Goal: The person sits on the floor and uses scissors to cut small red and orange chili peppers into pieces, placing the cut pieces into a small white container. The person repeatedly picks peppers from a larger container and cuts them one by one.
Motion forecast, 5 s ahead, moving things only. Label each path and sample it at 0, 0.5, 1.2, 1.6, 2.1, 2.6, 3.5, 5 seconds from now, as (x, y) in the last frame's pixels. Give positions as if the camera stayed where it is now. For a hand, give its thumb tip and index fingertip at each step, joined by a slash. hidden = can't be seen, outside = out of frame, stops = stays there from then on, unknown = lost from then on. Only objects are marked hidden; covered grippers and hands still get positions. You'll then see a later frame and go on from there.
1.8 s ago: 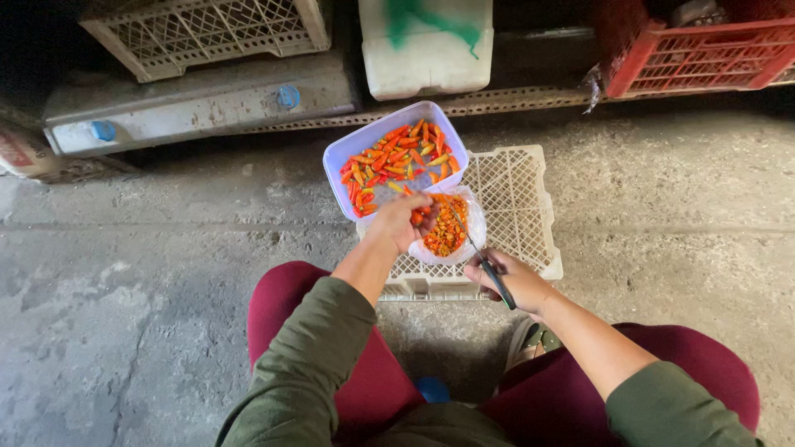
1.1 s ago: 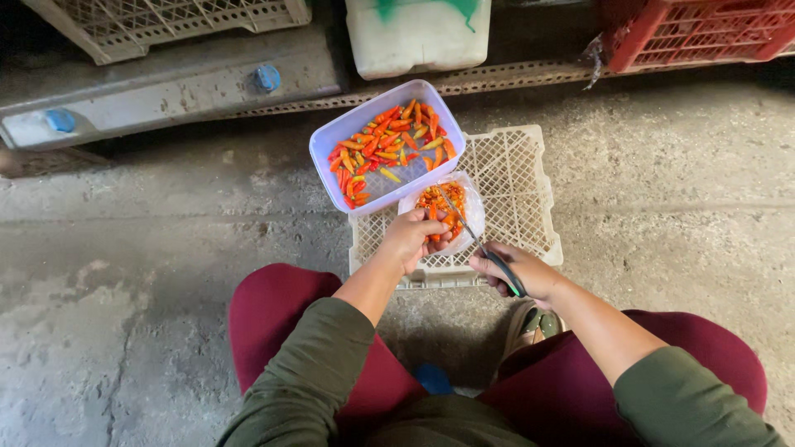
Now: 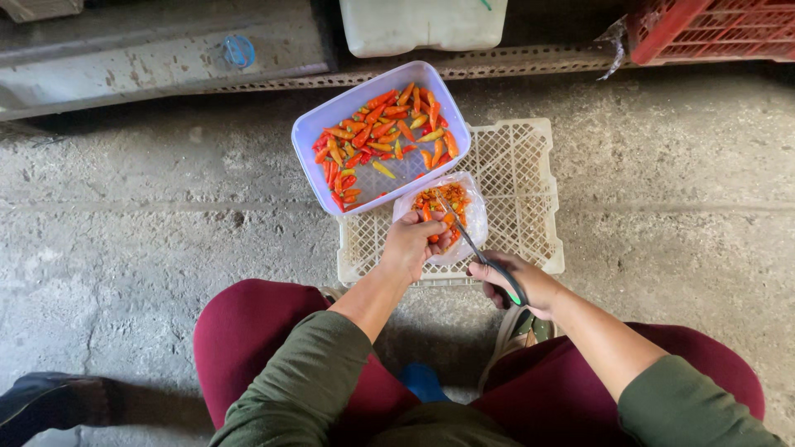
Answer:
small bunch of chili peppers: (432, 226) (432, 225) (429, 225) (429, 225) (427, 222) (423, 220) stops

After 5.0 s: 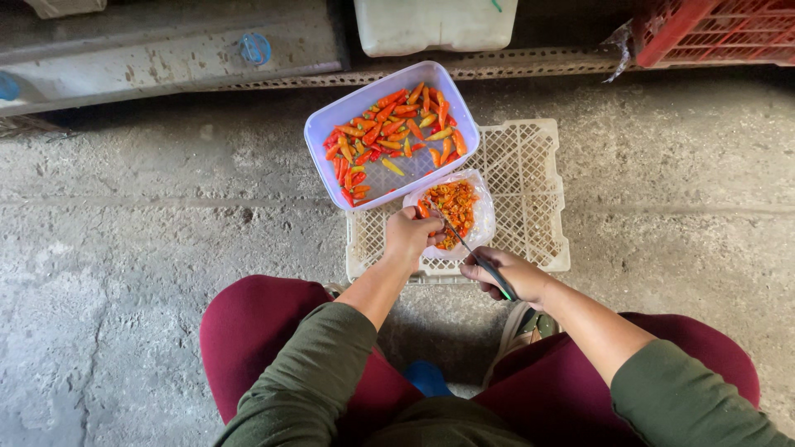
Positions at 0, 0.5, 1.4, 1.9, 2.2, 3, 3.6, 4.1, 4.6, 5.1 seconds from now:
small bunch of chili peppers: (425, 212) (426, 213) (430, 216) (444, 226) stops

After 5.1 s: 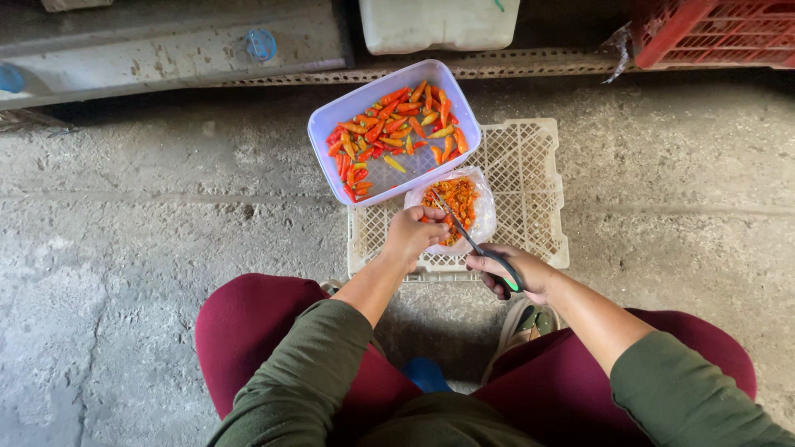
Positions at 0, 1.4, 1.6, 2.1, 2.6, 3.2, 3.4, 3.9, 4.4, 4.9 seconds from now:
left hand: (444, 228)/(443, 217) (442, 224)/(439, 220) (441, 224)/(439, 219) (443, 224)/(440, 221) (441, 220)/(440, 218) (442, 219)/(438, 217) (443, 218)/(437, 217) (437, 216)/(435, 212) (442, 220)/(436, 217) (432, 212)/(434, 206)

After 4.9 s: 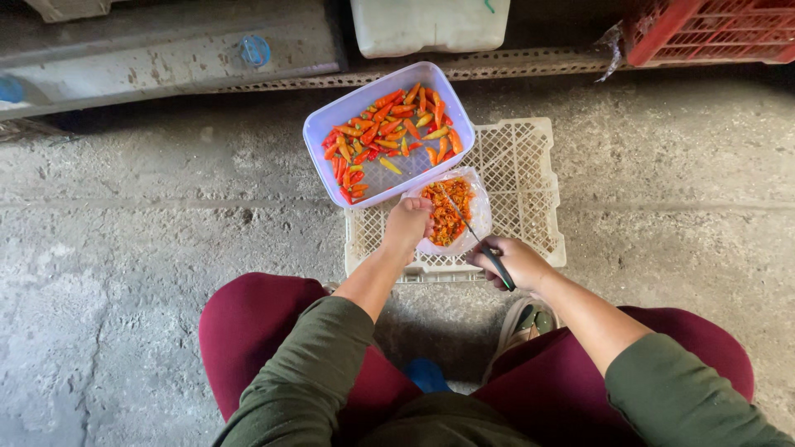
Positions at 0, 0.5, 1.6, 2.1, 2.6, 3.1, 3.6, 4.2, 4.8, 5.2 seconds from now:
left hand: (429, 211)/(431, 206) (433, 215)/(432, 209) (442, 223)/(439, 216) (439, 220)/(435, 213) (434, 216)/(432, 211) (439, 218)/(434, 215) (430, 214)/(428, 208) (437, 213)/(429, 209) (439, 217)/(433, 214) (430, 214)/(426, 207)

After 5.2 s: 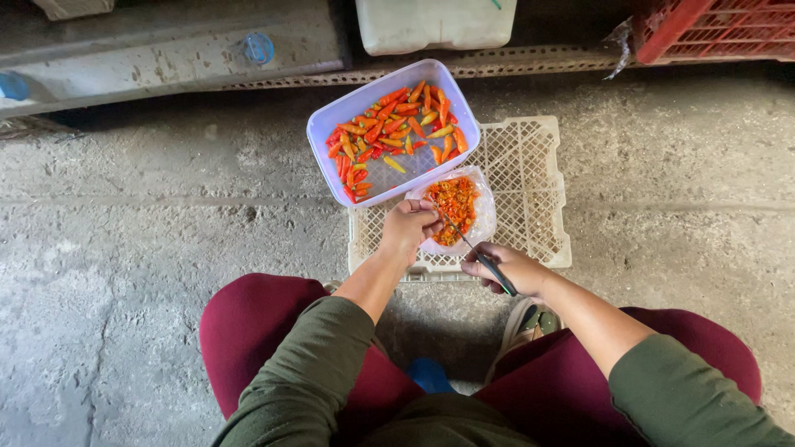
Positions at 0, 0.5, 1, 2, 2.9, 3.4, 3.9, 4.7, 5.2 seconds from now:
black and green scissors: (475, 251) (475, 251) (476, 248) (487, 249) (491, 257) (487, 254) (489, 249) (495, 239) (499, 237)
left hand: (433, 213)/(429, 207) (438, 218)/(432, 210) (439, 213)/(428, 209) (428, 203)/(425, 195) (403, 179)/(421, 188) (401, 179)/(437, 197) (387, 180)/(435, 205) (395, 175)/(434, 194) (414, 175)/(433, 183)
right hand: (463, 266)/(467, 269) (462, 265)/(467, 269) (466, 264)/(469, 269) (477, 269)/(494, 272) (482, 277)/(489, 278) (479, 276)/(484, 274) (478, 277)/(488, 267) (484, 267)/(503, 256) (490, 271)/(511, 256)

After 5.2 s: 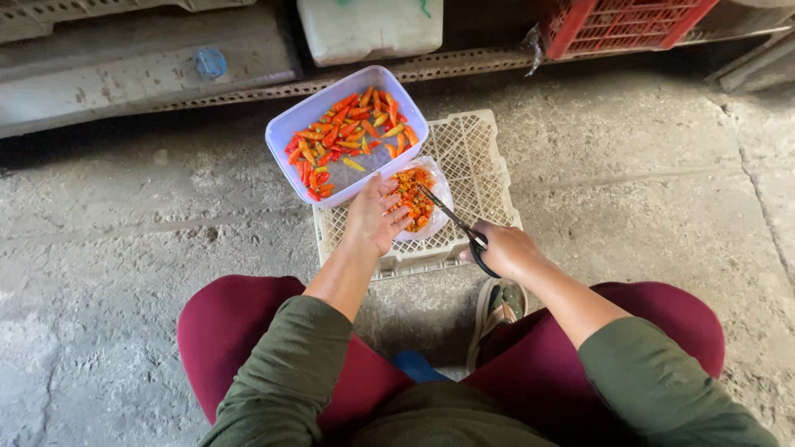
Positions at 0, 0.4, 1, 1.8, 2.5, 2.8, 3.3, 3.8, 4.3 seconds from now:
black and green scissors: (461, 225) (466, 220) (453, 220) (452, 217) (446, 219) (447, 220) (445, 223) (444, 222) (465, 226)
handful of whole chili peppers: hidden hidden hidden hidden hidden hidden (302, 144) (317, 135) (312, 156)
left hand: (376, 176)/(395, 183) (401, 177)/(410, 179) (334, 138)/(323, 131) (390, 118)/(388, 104) (390, 145)/(389, 123) (362, 156)/(366, 145) (327, 158)/(332, 152) (323, 149)/(325, 134) (313, 140)/(309, 139)
right hand: (457, 257)/(474, 242) (466, 259)/(485, 244) (465, 254)/(480, 242) (458, 248)/(471, 239) (455, 249)/(465, 232) (456, 252)/(469, 240) (461, 253)/(464, 233) (460, 261)/(469, 239) (473, 266)/(481, 243)

